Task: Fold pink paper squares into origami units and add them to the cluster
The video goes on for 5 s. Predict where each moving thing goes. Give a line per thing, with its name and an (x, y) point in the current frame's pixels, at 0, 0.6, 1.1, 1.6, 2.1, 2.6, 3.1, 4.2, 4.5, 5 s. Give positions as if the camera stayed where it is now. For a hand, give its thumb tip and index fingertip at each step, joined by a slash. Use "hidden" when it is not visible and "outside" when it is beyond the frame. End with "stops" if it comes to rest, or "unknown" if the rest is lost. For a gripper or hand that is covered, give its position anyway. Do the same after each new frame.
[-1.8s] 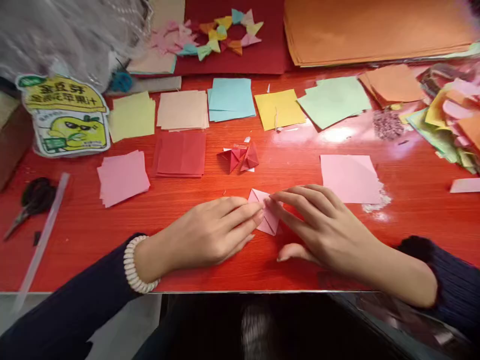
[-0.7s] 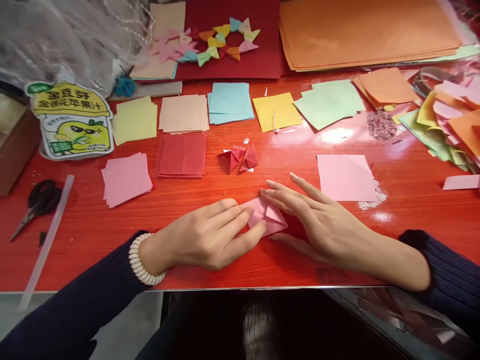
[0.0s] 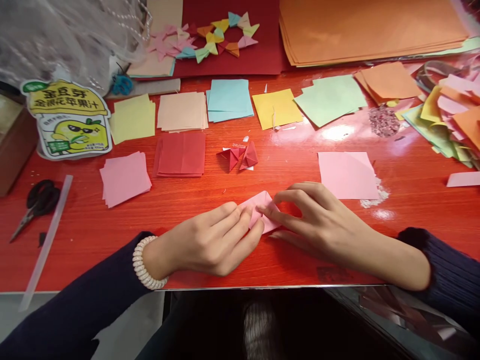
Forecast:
folded pink origami unit: (261, 212) (260, 209) (258, 200) (257, 200) (256, 199) (259, 200) (257, 200) (253, 199) stops
left hand: (248, 238)/(258, 226) (247, 224)/(251, 216) (254, 207)/(254, 205) (253, 196)/(246, 199) (251, 194)/(246, 195) (249, 195)/(246, 197) (248, 194)/(247, 196) (244, 230)/(246, 220) (222, 233)/(231, 220) (255, 202)/(253, 191)
right hand: (278, 228)/(266, 211) (288, 220)/(270, 216) (271, 203)/(268, 197) (265, 195)/(274, 200) (263, 194)/(277, 199) (279, 215)/(268, 199) (282, 240)/(262, 219) (284, 232)/(262, 217) (284, 233)/(261, 217) (292, 231)/(264, 219)

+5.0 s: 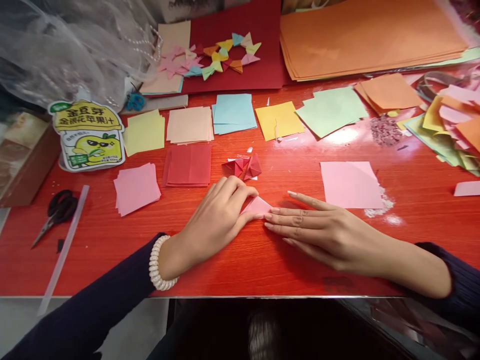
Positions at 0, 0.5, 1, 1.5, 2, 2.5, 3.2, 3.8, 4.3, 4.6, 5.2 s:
left hand: (260, 211)/(258, 199) (261, 211)/(259, 202) (251, 216)/(257, 214) (251, 216)/(259, 211) (252, 220)/(259, 212) (252, 222)/(259, 210) (248, 224)/(254, 214) (247, 221)/(250, 217) (245, 220)/(254, 211) (243, 216)/(256, 207) (241, 213)/(253, 205)
right hand: (296, 240)/(268, 228) (269, 208)/(270, 208) (278, 206)/(267, 210) (277, 210)/(270, 209) (279, 214)/(270, 210) (275, 212)/(275, 216) (280, 216)/(273, 215) (279, 206)/(271, 198) (277, 205)/(275, 207) (281, 210)/(267, 198) (282, 215)/(264, 201)

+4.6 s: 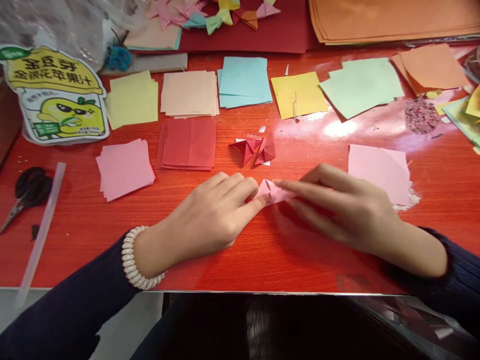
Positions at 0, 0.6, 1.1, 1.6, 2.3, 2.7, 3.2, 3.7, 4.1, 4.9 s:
folded pink origami unit: (270, 193) (267, 194) (268, 193) (272, 195) (308, 184) (312, 188) (309, 191) (293, 188) (300, 196) (302, 193)
left hand: (253, 207)/(266, 197) (250, 203)/(264, 195) (257, 208)/(260, 195) (270, 200)/(267, 182) (304, 183)/(309, 158) (310, 193)/(323, 172) (310, 210)/(336, 176) (306, 200)/(316, 175) (307, 211)/(313, 179) (304, 206)/(293, 199)
right hand: (297, 201)/(282, 186) (297, 207)/(275, 190) (297, 206)/(279, 193) (299, 190)/(286, 173) (310, 199)/(311, 221) (319, 199)/(315, 222) (315, 206)/(288, 204) (315, 200)/(309, 178) (319, 200)/(309, 196) (312, 197)/(300, 197)

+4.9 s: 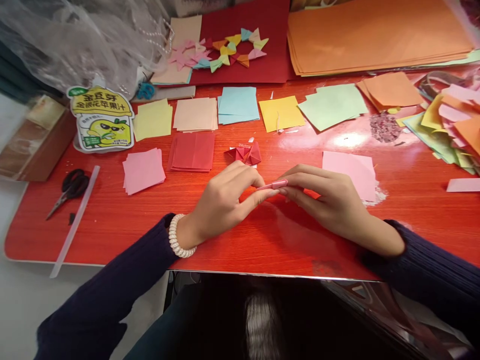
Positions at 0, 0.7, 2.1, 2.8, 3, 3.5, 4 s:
folded pink origami unit: (275, 186) (276, 191) (267, 214) (267, 219) (266, 219) (268, 198) (264, 187)
left hand: (275, 195)/(267, 191) (276, 195)/(276, 194) (267, 204)/(273, 208) (268, 209)/(271, 214) (270, 207)/(272, 217) (274, 197)/(267, 200) (272, 192)/(262, 193)
right hand: (282, 189)/(275, 191) (282, 196)/(276, 200) (274, 213)/(277, 219) (274, 217)/(274, 223) (274, 216)/(278, 223) (273, 207)/(274, 208) (273, 200)/(293, 207)

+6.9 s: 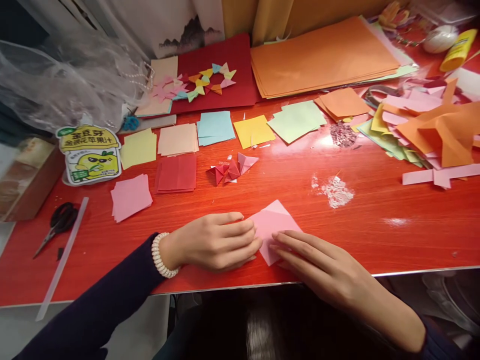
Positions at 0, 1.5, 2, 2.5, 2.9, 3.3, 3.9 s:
pink paper square: (273, 230) (252, 211) stops
left hand: (251, 255)/(259, 244) (246, 229)/(250, 214) (244, 231)/(251, 218) (246, 230)/(251, 216) (245, 231)/(252, 217) (245, 231)/(252, 217) (246, 231)/(249, 222)
right hand: (298, 267)/(274, 251) (269, 211)/(266, 209) (278, 238)/(258, 223) (288, 253)/(261, 235) (288, 256)/(263, 238) (286, 254)/(261, 237) (284, 253)/(260, 235)

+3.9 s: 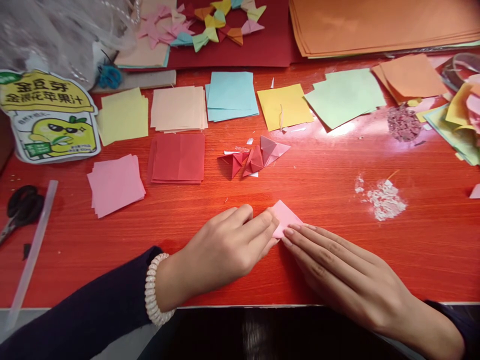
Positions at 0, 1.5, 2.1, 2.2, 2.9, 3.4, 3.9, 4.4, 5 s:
pink paper square: (283, 219) (281, 228) (322, 263) (323, 263) (310, 252) (298, 246) (291, 221) (290, 213) (289, 208)
left hand: (267, 241)/(271, 228) (247, 250)/(249, 237) (279, 233)/(288, 206) (284, 242)/(290, 212) (276, 269)/(281, 256) (273, 261)/(280, 247) (283, 240)/(266, 235) (282, 232)/(289, 201) (279, 226)/(289, 200)
right hand: (313, 269)/(287, 248) (342, 261)/(328, 241) (323, 260)/(317, 210) (328, 268)/(322, 215) (350, 271)/(319, 260) (350, 268)/(318, 254) (317, 231)/(310, 236) (305, 209)/(314, 219) (327, 250)/(299, 229)

